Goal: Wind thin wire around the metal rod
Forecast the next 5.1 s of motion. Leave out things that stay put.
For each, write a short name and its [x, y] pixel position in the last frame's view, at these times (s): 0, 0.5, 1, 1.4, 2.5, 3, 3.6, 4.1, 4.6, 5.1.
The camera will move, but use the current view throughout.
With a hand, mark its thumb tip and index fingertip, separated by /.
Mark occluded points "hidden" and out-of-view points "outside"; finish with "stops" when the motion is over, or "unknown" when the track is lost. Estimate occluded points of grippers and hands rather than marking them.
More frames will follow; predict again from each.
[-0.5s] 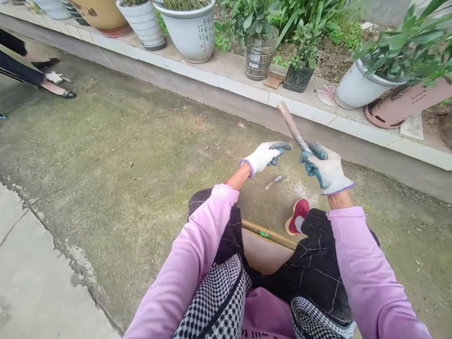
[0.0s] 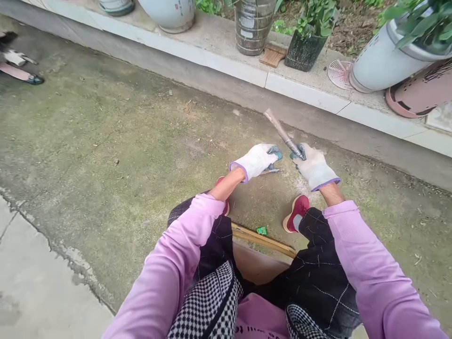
long rod wrapped with wire: [285, 136] [294, 133] [291, 133] [287, 145] [283, 170] [277, 179] [284, 171] [315, 130] [289, 153] [279, 174]
thin wire: hidden hidden hidden hidden hidden hidden [276, 155] [298, 142] hidden hidden
left hand: [278, 156]/[276, 161] [268, 145]/[274, 144] [274, 148]/[279, 148] [279, 163]/[277, 167] [272, 152]/[268, 152] [274, 150]/[274, 150] [271, 144]/[265, 144] [289, 156]/[285, 157] [282, 158]/[278, 160] [274, 148]/[272, 149]
right hand: [292, 157]/[291, 150] [296, 152]/[288, 153] [290, 155]/[291, 143] [297, 161]/[294, 150] [298, 184]/[291, 179] [290, 189]/[286, 184] [296, 186]/[289, 179] [309, 156]/[314, 147] [295, 169]/[293, 158] [296, 194]/[287, 187]

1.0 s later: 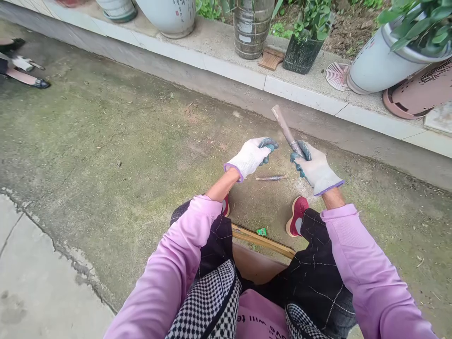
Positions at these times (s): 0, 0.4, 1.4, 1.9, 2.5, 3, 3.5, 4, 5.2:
long rod wrapped with wire: [289, 135] [285, 147] [281, 172] [275, 181] [282, 173] [312, 132] [288, 154] [277, 175] [304, 134]
thin wire: hidden hidden hidden hidden [273, 157] [294, 144] hidden hidden [290, 145]
left hand: [272, 150]/[277, 149] [276, 164]/[275, 169] [269, 154]/[265, 154] [271, 152]/[271, 152] [268, 146]/[263, 146] [286, 157]/[283, 159] [279, 159]/[276, 162] [272, 150]/[269, 151] [283, 156]/[280, 158]
right hand: [288, 157]/[289, 145] [295, 162]/[292, 151] [295, 185]/[289, 180] [288, 190]/[284, 186] [294, 188]/[288, 180] [306, 157]/[311, 148] [293, 170]/[291, 159] [293, 195]/[285, 188] [299, 160]/[300, 148]

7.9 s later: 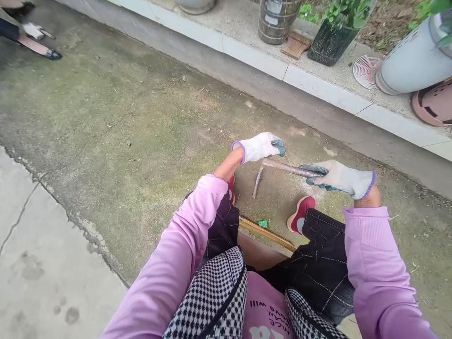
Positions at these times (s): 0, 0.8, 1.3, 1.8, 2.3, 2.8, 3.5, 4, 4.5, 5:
long rod wrapped with wire: hidden [318, 130] [321, 130] [319, 130] [328, 125] [326, 125] [298, 139] [294, 159] [290, 181] [309, 132]
thin wire: hidden [302, 147] [304, 144] [306, 141] [308, 139] [309, 137] hidden hidden hidden hidden
short stick spool of wire: [258, 182] [267, 187] [259, 183] [259, 183] [265, 185] [258, 184] stops
left hand: [280, 154]/[278, 155] [303, 149]/[297, 145] [293, 141]/[300, 142] [293, 144]/[299, 141] [300, 140]/[293, 152] [297, 149]/[292, 153] [289, 152]/[288, 151] [291, 169]/[283, 167] [286, 163]/[284, 165] [294, 165]/[295, 167]

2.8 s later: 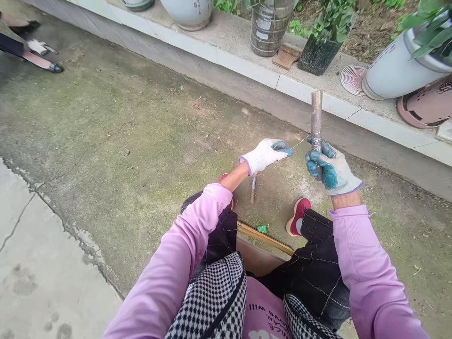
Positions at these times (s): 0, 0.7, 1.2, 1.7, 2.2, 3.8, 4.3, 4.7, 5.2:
long rod wrapped with wire: [316, 129] [292, 143] [289, 163] [285, 184] [301, 136] hidden [303, 144] [287, 173] [303, 150]
thin wire: [301, 141] hidden hidden hidden hidden [279, 163] hidden hidden hidden
left hand: [290, 153]/[286, 156] [283, 155]/[282, 155] [285, 173]/[277, 171] [280, 167]/[278, 169] [288, 168]/[289, 170] [270, 153]/[271, 155] [289, 171]/[289, 172] [273, 151]/[273, 152] [293, 170]/[294, 173]
right hand: [307, 156]/[307, 142] [296, 162]/[296, 151] unknown

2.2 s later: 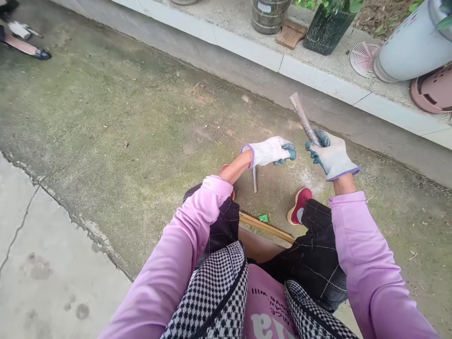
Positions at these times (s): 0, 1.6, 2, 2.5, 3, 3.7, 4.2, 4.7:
long rod wrapped with wire: [306, 123] hidden [307, 132] [289, 162] [307, 138] [291, 163] [320, 131] hidden
thin wire: hidden [281, 152] hidden hidden hidden [292, 149] hidden hidden
left hand: [291, 157]/[292, 159] [273, 142]/[274, 144] [292, 160]/[292, 161] [275, 140]/[276, 140] [296, 160]/[297, 162] [285, 141]/[287, 141] [294, 157]/[294, 158] [278, 148]/[275, 150]

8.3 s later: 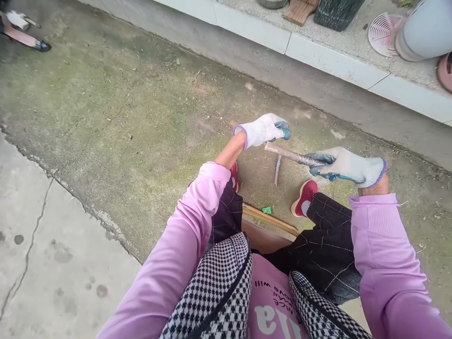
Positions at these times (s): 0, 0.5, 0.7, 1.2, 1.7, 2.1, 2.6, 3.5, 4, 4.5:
long rod wrapped with wire: [295, 157] [318, 110] [300, 126] [305, 151] [312, 114] [303, 151] [324, 104] [303, 152] [296, 127] [295, 158]
short stick spool of wire: [278, 169] [277, 170] [282, 169] [291, 172] [287, 171] [288, 171] [287, 168] stops
left hand: [282, 137]/[286, 137] [299, 151]/[304, 153] [287, 141]/[289, 145] [285, 134]/[291, 135] [296, 142]/[294, 147] [280, 143]/[278, 146] [292, 145]/[295, 147] [287, 141]/[289, 145] [290, 148]/[287, 154] [284, 137]/[286, 141]
right hand: [312, 174]/[305, 168] [313, 141]/[314, 130] [307, 145]/[306, 140] [319, 173]/[310, 164] [310, 141]/[310, 131] [315, 163]/[314, 161] [316, 142]/[311, 128] [315, 172]/[309, 164] [307, 146]/[307, 144] [313, 177]/[305, 167]

